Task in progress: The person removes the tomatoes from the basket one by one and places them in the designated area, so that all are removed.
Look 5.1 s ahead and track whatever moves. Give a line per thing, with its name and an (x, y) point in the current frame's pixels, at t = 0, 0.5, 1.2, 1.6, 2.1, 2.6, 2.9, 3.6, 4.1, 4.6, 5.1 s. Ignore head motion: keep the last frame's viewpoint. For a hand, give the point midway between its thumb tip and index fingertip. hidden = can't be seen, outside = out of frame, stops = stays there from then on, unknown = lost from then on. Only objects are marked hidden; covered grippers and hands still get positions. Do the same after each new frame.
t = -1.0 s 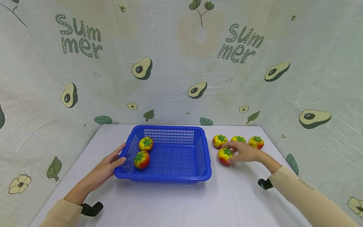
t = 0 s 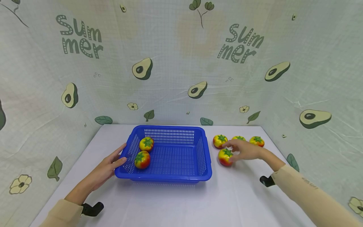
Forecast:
red and yellow tomato: (142, 160) (142, 160) (142, 160) (142, 160) (142, 160) (142, 160) (142, 161) (148, 155) (165, 140) (197, 134) (222, 136)
right hand: (228, 155) (217, 136) (172, 129) (157, 136) (145, 148) (142, 156) (139, 161) (146, 156) (165, 140) (197, 134) (224, 137)

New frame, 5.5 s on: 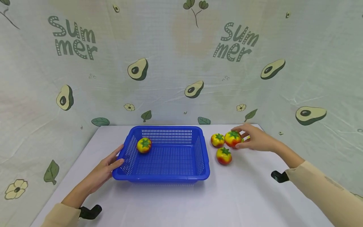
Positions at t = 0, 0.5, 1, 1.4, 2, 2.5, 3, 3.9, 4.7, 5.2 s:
red and yellow tomato: (233, 139) (241, 148) (242, 153) (244, 155) (246, 157) stops
right hand: (236, 140) (245, 149) (245, 154) (246, 156) (248, 153) (223, 132) (178, 128) (146, 141) (142, 147) (141, 150)

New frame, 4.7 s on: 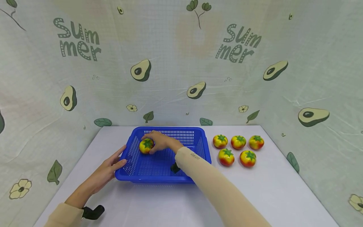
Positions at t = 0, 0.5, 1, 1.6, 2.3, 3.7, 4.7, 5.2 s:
red and yellow tomato: (146, 146) (146, 148) (149, 147) (163, 138) (188, 137) (253, 143) (266, 154) (266, 157)
right hand: (145, 148) (143, 151) (146, 149) (159, 141) (187, 140) (253, 147) (267, 157) (267, 160)

